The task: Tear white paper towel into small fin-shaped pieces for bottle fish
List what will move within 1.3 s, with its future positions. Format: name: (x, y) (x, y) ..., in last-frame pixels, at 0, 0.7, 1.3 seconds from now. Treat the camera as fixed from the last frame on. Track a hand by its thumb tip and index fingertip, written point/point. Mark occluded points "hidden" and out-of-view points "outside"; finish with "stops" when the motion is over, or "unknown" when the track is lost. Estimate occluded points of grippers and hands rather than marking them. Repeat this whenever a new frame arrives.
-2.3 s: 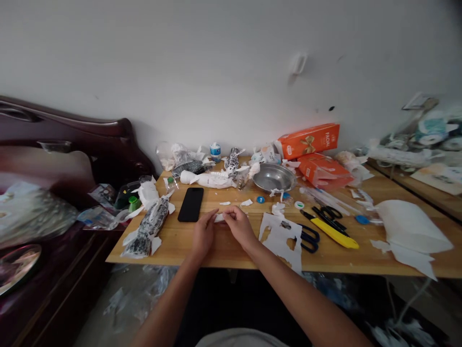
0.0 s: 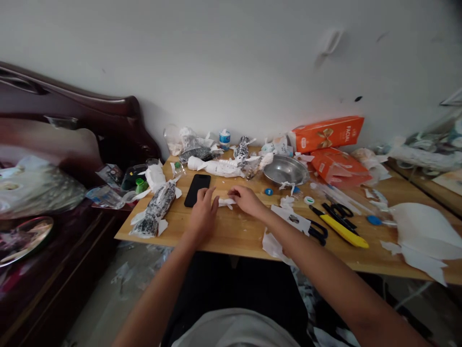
left hand: (216, 197)/(215, 187) (210, 187)/(202, 176) (279, 271)/(282, 254)
right hand: (226, 196)/(227, 193) (206, 262)/(200, 257) (289, 226)/(286, 217)

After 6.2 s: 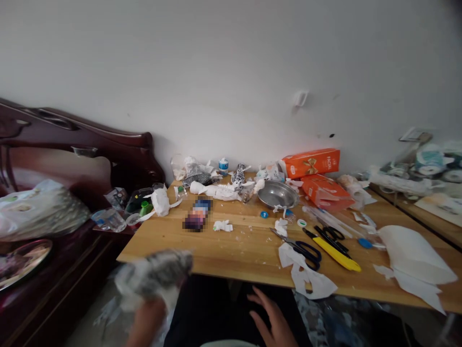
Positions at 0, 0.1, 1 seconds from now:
right hand: (255, 315)/(255, 290) (257, 317)/(255, 295) (257, 317)/(252, 306)

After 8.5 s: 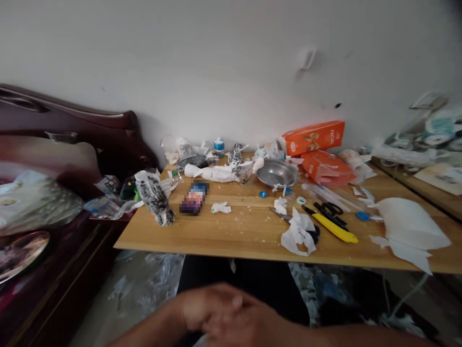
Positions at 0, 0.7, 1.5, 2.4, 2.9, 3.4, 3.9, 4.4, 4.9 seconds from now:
small white paper fin piece: (221, 208) (226, 202) (226, 206) (231, 207) (231, 207) (231, 207) (224, 205) (226, 199) (226, 203)
left hand: (237, 280)/(254, 293) (220, 205)/(224, 202) (219, 203)/(224, 199) (220, 208)/(227, 204) (210, 211)/(223, 199) (223, 209)/(228, 204) (219, 205)/(223, 203) stops
right hand: (231, 321)/(224, 324) (232, 215)/(227, 204) (228, 212)/(223, 203) unknown

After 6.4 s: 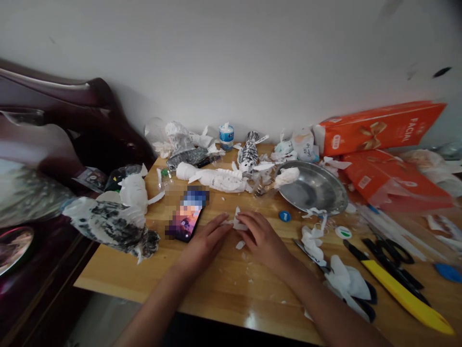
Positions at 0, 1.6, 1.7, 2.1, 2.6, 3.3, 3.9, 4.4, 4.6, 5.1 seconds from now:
small white paper fin piece: (238, 222) (227, 228) (227, 228) (227, 229) (226, 229) (224, 228) (243, 234) stops
left hand: (223, 236)/(233, 225) (191, 212)/(189, 203) unknown
right hand: (242, 228)/(235, 217) (239, 235)/(231, 227) (238, 236)/(231, 228) (240, 234)/(230, 229) (241, 234)/(230, 227) (238, 237)/(230, 228) (255, 230)/(247, 227) (258, 223)/(253, 213) (263, 235)/(257, 218) (255, 223)/(249, 216)

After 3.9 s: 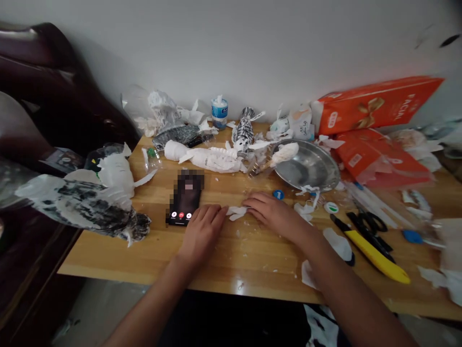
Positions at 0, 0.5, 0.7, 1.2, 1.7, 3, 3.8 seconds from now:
left hand: (221, 220)/(228, 209) (218, 221)/(225, 210) (219, 218)/(223, 209) (215, 220)/(225, 210) (215, 221)/(229, 211) (224, 232)/(238, 221) (215, 223)/(226, 208)
right hand: (249, 209)/(240, 207) (252, 202)/(247, 193) (256, 213)/(250, 198) (249, 202)/(243, 195) (245, 213)/(237, 199) (242, 204)/(235, 204) (248, 199)/(241, 194)

